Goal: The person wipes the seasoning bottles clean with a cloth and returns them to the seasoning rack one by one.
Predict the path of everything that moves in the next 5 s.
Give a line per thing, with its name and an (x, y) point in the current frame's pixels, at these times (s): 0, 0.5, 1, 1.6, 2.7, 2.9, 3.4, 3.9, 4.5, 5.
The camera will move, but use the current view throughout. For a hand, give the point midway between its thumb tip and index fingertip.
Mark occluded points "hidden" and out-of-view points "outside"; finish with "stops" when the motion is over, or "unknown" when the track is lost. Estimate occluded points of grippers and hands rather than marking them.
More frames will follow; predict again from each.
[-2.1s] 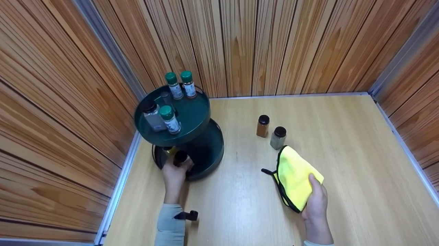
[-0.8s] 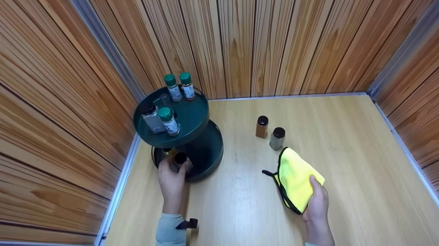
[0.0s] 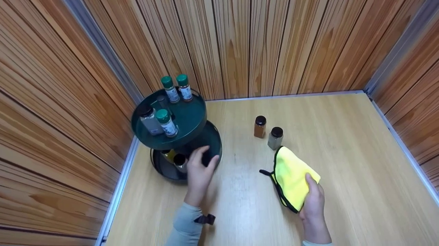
black-capped bottle of orange-brown spice: (260, 127) (260, 127) (260, 127) (260, 126) (257, 124) (255, 123) (252, 126) (252, 151) (255, 168) (255, 171)
left hand: (216, 151) (238, 140) (253, 130) (261, 127) (261, 126) (260, 125) (258, 129) (257, 153) (260, 170) (261, 173)

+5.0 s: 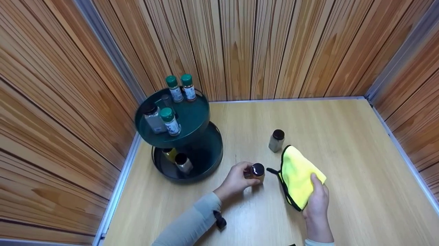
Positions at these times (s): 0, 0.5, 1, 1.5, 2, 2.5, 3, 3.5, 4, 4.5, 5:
yellow cloth with black trim: (299, 176) (287, 170) (259, 164) (259, 169) (260, 169) (258, 168) (266, 170) (258, 163) (265, 175) (274, 177) (275, 173)
right hand: (312, 173) (298, 165) (261, 164) (258, 183) (264, 163) (258, 180) (272, 169) (254, 174) (273, 176) (283, 174) (287, 169)

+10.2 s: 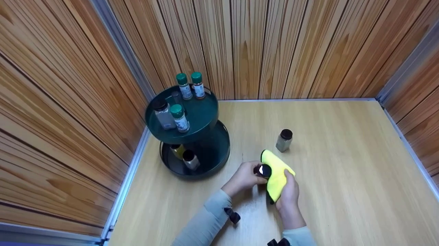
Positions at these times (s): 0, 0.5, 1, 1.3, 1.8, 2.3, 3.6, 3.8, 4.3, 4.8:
yellow cloth with black trim: (277, 174) (277, 174) (279, 169) (284, 170) (290, 171) (292, 172) (288, 170) (284, 169) (277, 174) (280, 171)
right hand: (286, 169) (285, 171) (291, 164) (296, 164) (303, 166) (305, 167) (300, 166) (297, 164) (286, 170) (290, 167)

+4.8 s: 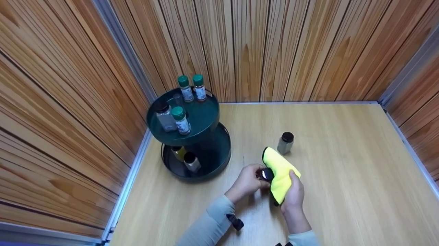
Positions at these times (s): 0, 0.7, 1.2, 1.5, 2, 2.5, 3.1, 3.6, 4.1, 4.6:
yellow cloth with black trim: (281, 174) (281, 173) (282, 173) (281, 174) (284, 175) (293, 176) (291, 174) (290, 172) (283, 170) (281, 174)
right hand: (291, 170) (290, 171) (292, 167) (289, 171) (295, 170) (305, 171) (304, 170) (302, 168) (294, 167) (289, 169)

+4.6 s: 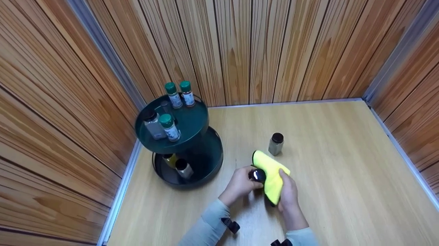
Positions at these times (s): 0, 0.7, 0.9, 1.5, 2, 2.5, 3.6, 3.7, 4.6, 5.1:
black-capped bottle of orange-brown spice: (257, 176) (257, 177) (256, 177) (257, 176) (257, 177) (251, 172) (256, 167) (256, 167) (258, 169) (254, 164)
left hand: (265, 178) (264, 180) (265, 180) (265, 180) (264, 180) (260, 175) (259, 169) (259, 167) (261, 170) (257, 165)
right hand: (280, 169) (280, 170) (280, 167) (280, 171) (287, 170) (289, 172) (282, 170) (281, 170) (290, 168) (282, 170)

